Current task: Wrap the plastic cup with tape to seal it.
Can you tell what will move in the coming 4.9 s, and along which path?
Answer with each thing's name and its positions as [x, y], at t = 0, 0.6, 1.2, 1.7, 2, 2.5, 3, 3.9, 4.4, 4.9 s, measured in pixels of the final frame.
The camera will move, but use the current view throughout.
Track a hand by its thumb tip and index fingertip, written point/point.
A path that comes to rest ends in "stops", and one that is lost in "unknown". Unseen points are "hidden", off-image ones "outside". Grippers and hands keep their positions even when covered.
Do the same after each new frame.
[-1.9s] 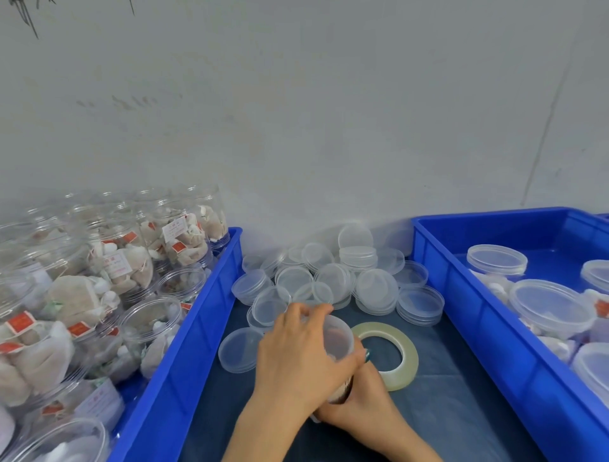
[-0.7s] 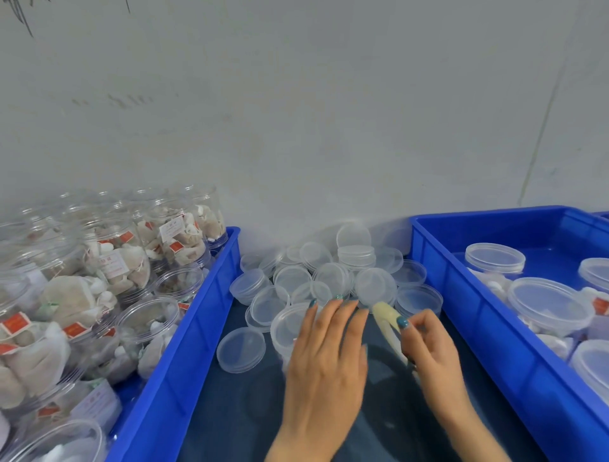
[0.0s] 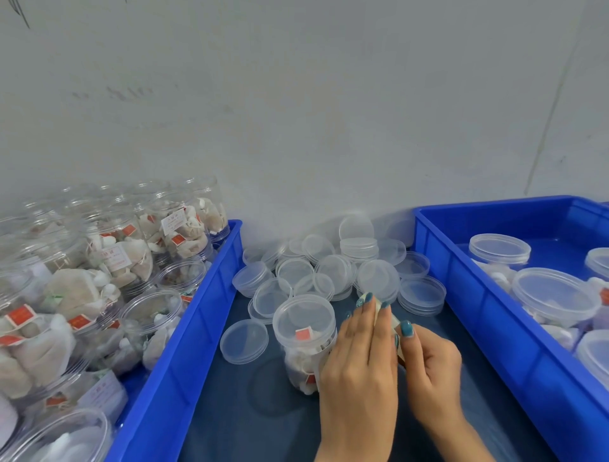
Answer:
roll of clear yellowish tape: [392, 329] [390, 326] [398, 319] [397, 317] [426, 316] [393, 331] [380, 338] [399, 317] [395, 318] [372, 310]
left hand: [388, 334]/[387, 311] [380, 325]/[377, 317] [359, 318]/[358, 317] [370, 335]/[374, 331] [244, 312]/[246, 312] [352, 353]/[347, 333] [336, 356]/[336, 346] [282, 363]/[281, 364] [273, 358]/[270, 365] [279, 339]/[274, 345]
right hand: [404, 322]/[400, 362] [409, 320]/[394, 359] [417, 316]/[403, 349] [390, 337]/[378, 334] [413, 317]/[429, 337] [377, 345]/[395, 354] [367, 350]/[389, 361] [371, 336]/[403, 338] [363, 334]/[398, 342] [350, 319]/[370, 317]

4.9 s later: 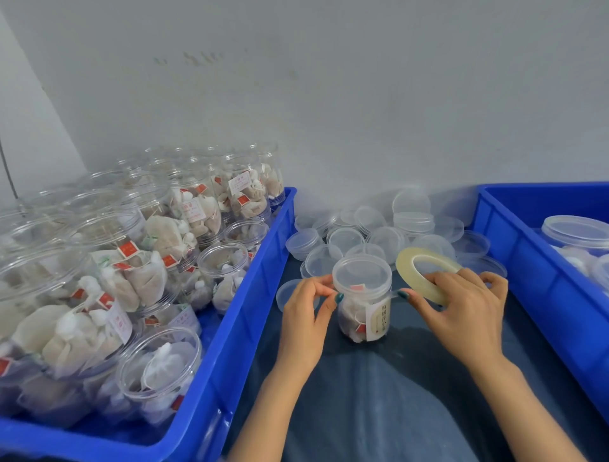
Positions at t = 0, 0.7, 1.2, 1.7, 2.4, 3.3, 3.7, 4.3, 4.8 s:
clear lidded plastic cup of tea bags with label: [364, 300] [364, 300] [376, 283] [368, 304] [374, 309] [370, 319] [383, 327] [387, 298] [374, 309]
roll of clear yellowish tape: [433, 276] [425, 276] [428, 279] [431, 293] [438, 286] [434, 293] [434, 302] [435, 293] [431, 288]
left hand: [336, 295]/[332, 300] [331, 282]/[327, 279] [407, 298]/[348, 252] [391, 293]/[351, 267] [381, 286]/[361, 276] [384, 296]/[371, 280] [392, 302]/[389, 288] [423, 302]/[378, 257] [389, 294]/[374, 278]
right hand: [408, 284]/[426, 285] [407, 286]/[417, 281] [416, 283]/[419, 284] [428, 278]/[442, 304] [425, 272]/[438, 306] [428, 284]/[432, 314] [417, 292]/[408, 294] [411, 293]/[404, 272] [420, 292]/[404, 262]

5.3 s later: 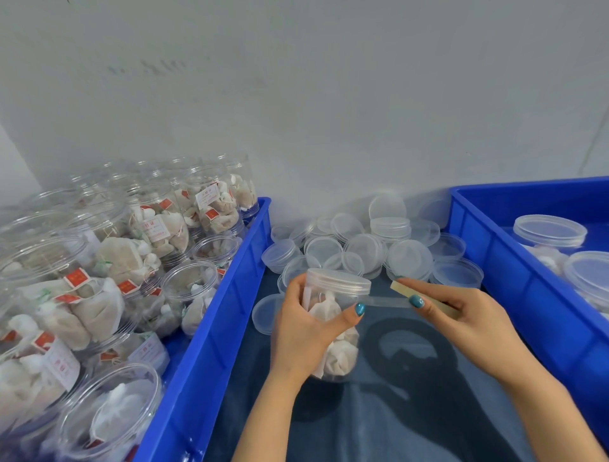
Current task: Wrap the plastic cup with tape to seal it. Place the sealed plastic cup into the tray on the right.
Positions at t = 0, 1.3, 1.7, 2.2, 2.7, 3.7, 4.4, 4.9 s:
clear lidded plastic cup of tea bags with label: [334, 325] [354, 333] [367, 349] [363, 340] [361, 335] [371, 333] [454, 214] outside
roll of clear yellowish tape: [425, 300] [417, 293] [415, 300] [410, 308] [414, 297] [408, 311] stops
left hand: [364, 313]/[327, 275] [379, 312]/[351, 280] [380, 322]/[366, 286] [399, 356]/[367, 272] [399, 322]/[364, 275] [414, 340]/[371, 263] [371, 318]/[354, 282] [351, 326]/[359, 309]
right hand: [413, 291]/[400, 275] [402, 309]/[382, 269] [400, 300]/[386, 274] [390, 322]/[371, 291] [392, 318]/[372, 289] [392, 336]/[375, 305] [426, 233]/[488, 190] outside

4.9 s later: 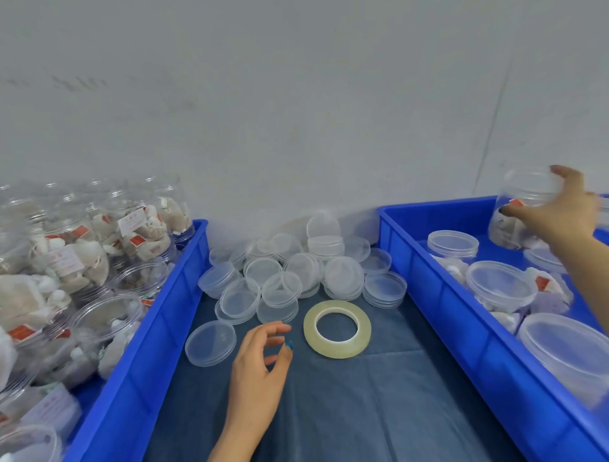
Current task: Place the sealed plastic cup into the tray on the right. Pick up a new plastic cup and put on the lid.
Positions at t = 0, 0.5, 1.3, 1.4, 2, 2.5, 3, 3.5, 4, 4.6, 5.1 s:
clear lidded plastic cup of tea bags with label: [523, 209] [488, 249] hidden hidden hidden hidden hidden hidden hidden hidden hidden
clear plastic cup of tea bags: [112, 335] [112, 335] [112, 335] [112, 335] [98, 322] [271, 342] [282, 339] [284, 339] [286, 340] [296, 351] [275, 343]
translucent round plastic lid: [210, 343] [210, 343] [210, 343] [210, 343] [210, 343] [210, 343] [214, 340] [275, 303] [262, 302] [272, 300] [269, 312]
left hand: [286, 347]/[292, 330] [286, 352]/[295, 337] [235, 343]/[241, 323] [174, 340]/[181, 316] [88, 328]/[84, 320] [277, 339]/[269, 328] [238, 335]/[210, 312] [309, 313]/[296, 275] [290, 292]/[264, 285] [295, 305]/[296, 289] [308, 331]/[297, 294]
right hand: [498, 206]/[550, 171] [473, 257]/[507, 235] [258, 328]/[232, 307] [219, 330]/[187, 303] [119, 328]/[109, 298] [269, 348]/[267, 320] [269, 367]/[289, 304] [264, 370]/[281, 323] [266, 368]/[290, 296] [279, 373]/[280, 320] [333, 359]/[331, 342]

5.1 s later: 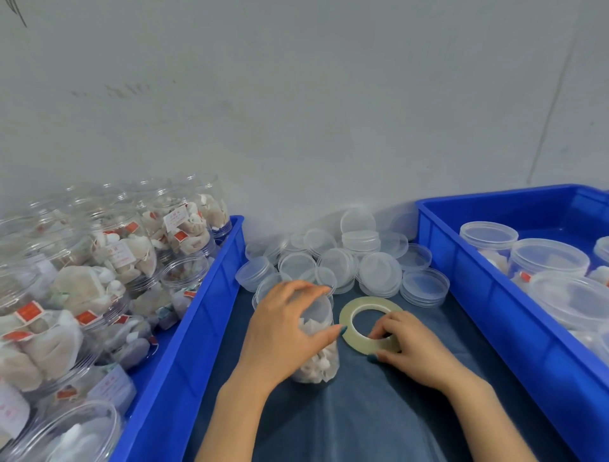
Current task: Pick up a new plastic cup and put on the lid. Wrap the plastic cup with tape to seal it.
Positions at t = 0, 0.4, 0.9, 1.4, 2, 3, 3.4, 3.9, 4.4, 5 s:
roll of clear yellowish tape: [373, 325] [376, 295] [368, 303] [366, 293] [367, 296] [371, 298] [367, 296] [364, 300] [369, 310] [366, 322]
clear plastic cup of tea bags: [312, 338] [286, 324] [286, 324] [286, 324] [286, 324] [286, 324] [286, 324] [303, 332] [310, 346] [311, 366]
translucent round plastic lid: [306, 307] [292, 315] [292, 315] [292, 315] [292, 315] [292, 315] [292, 315] [298, 314] [304, 310] [313, 318]
left hand: [344, 328]/[333, 289] [355, 313]/[348, 283] [352, 294]/[347, 277] [353, 292]/[349, 293] [317, 304]/[319, 306] [259, 349]/[269, 350] [263, 335]/[266, 337] [346, 334]/[270, 292] [329, 324]/[300, 287] [316, 320]/[322, 298]
right hand: [369, 357]/[367, 340] [374, 313]/[369, 295] [379, 327]/[357, 298] [372, 307]/[362, 289] [367, 308]/[379, 320] [351, 313]/[380, 319] [348, 310]/[375, 315] [346, 311]/[371, 319] [356, 310]/[376, 328] [342, 319]/[348, 300]

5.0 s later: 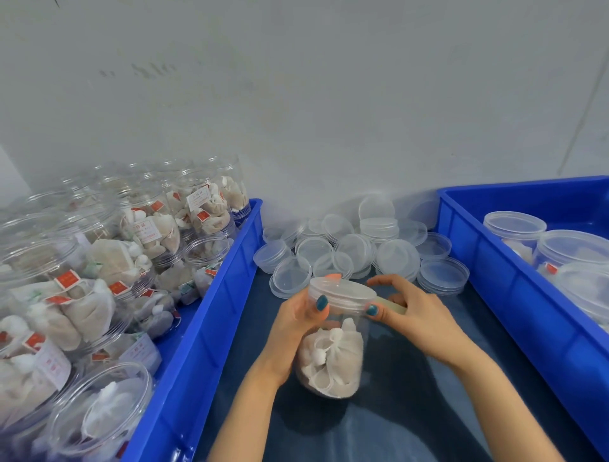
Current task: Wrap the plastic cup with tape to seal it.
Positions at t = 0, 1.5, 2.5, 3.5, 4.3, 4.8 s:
clear plastic cup of tea bags: [335, 339] [328, 326] [341, 330] [346, 350] [345, 356] [342, 353]
translucent round plastic lid: [342, 291] [337, 285] [352, 294] [352, 303] [345, 308] [344, 309]
left hand: [337, 299]/[341, 280] [340, 318]/[327, 292] [380, 332]/[332, 272] [363, 343]/[353, 302] [378, 323]/[353, 285] [385, 320]/[349, 280]
right hand: [362, 299]/[366, 283] [384, 292]/[375, 277] [375, 303]/[360, 286] [378, 313]/[358, 293] [379, 317]/[352, 292] [379, 316]/[348, 290]

